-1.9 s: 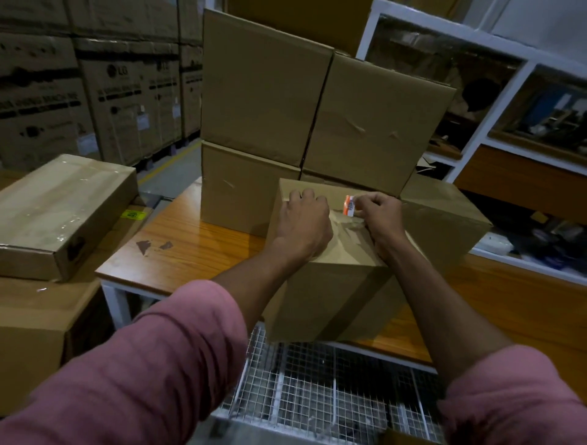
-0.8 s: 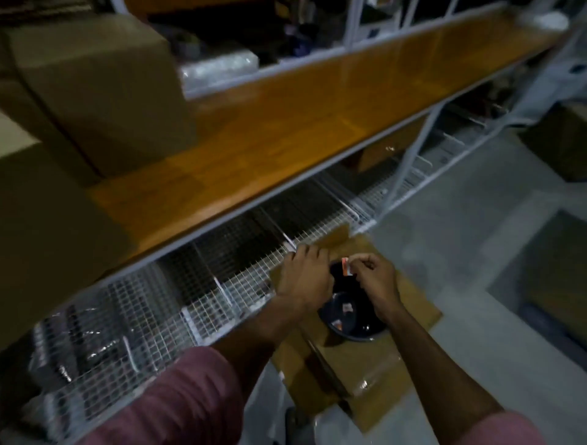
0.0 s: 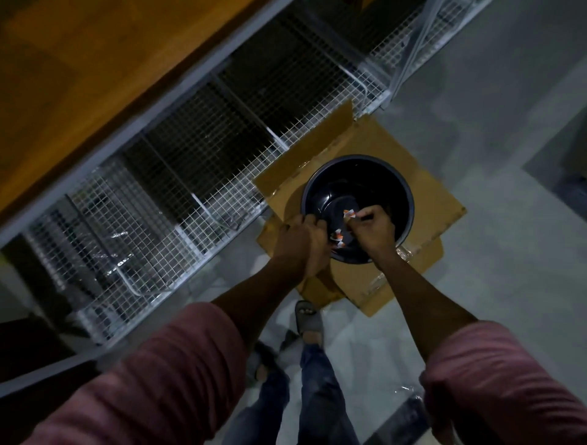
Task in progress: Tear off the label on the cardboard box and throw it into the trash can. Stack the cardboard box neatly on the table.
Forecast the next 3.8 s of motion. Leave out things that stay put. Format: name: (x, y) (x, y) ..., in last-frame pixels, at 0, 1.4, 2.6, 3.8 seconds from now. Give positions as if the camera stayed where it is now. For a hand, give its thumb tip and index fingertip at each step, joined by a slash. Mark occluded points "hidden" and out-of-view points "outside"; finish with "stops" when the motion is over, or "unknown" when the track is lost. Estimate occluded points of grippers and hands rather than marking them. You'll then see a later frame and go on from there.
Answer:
left hand: (324, 241)/(318, 228) outside unknown
right hand: (350, 218)/(358, 219) outside unknown

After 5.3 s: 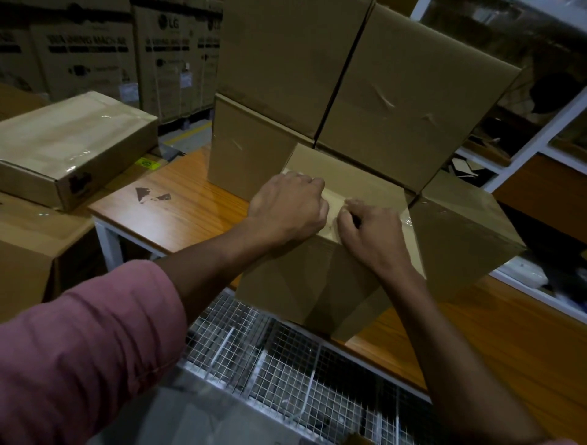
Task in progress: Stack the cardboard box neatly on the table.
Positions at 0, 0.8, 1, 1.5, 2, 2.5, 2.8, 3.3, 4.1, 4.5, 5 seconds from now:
plain brown cardboard box: (330, 245) (330, 245) (330, 245) (330, 245) (330, 245) (330, 245) (330, 250) (336, 259) (580, 285) outside (570, 192)
left hand: (323, 193)/(314, 192) (323, 194)/(315, 192) (322, 194)/(313, 193) (326, 194)/(316, 191) (323, 193)/(314, 193) (319, 225)/(307, 209) (290, 284)/(301, 225) (290, 304)/(312, 231) (507, 326)/outside (553, 281)/outside (514, 203)/outside
right hand: (343, 209)/(341, 219) (337, 210)/(330, 213) (340, 205)/(343, 223) (336, 210)/(326, 210) (341, 199)/(343, 212) (349, 252)/(358, 236) (339, 300)/(387, 260) (329, 316)/(365, 270) (576, 359)/outside outside (582, 229)/outside

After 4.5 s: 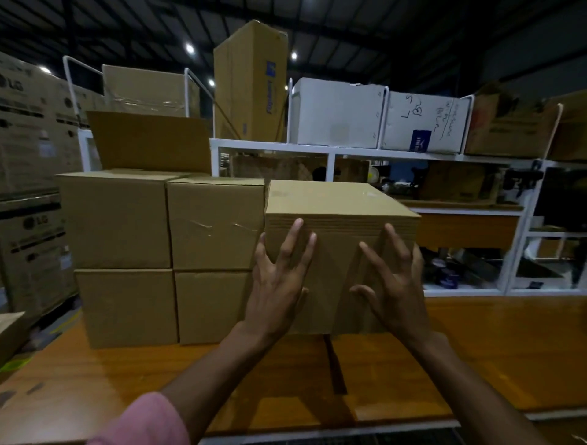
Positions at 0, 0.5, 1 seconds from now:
plain brown cardboard box: (338, 257) (320, 232) (311, 227)
left hand: (303, 290)/(310, 233) (294, 253)/(299, 211) (289, 250)/(281, 214)
right hand: (356, 285)/(366, 241) (334, 250)/(342, 215) (323, 242)/(331, 211)

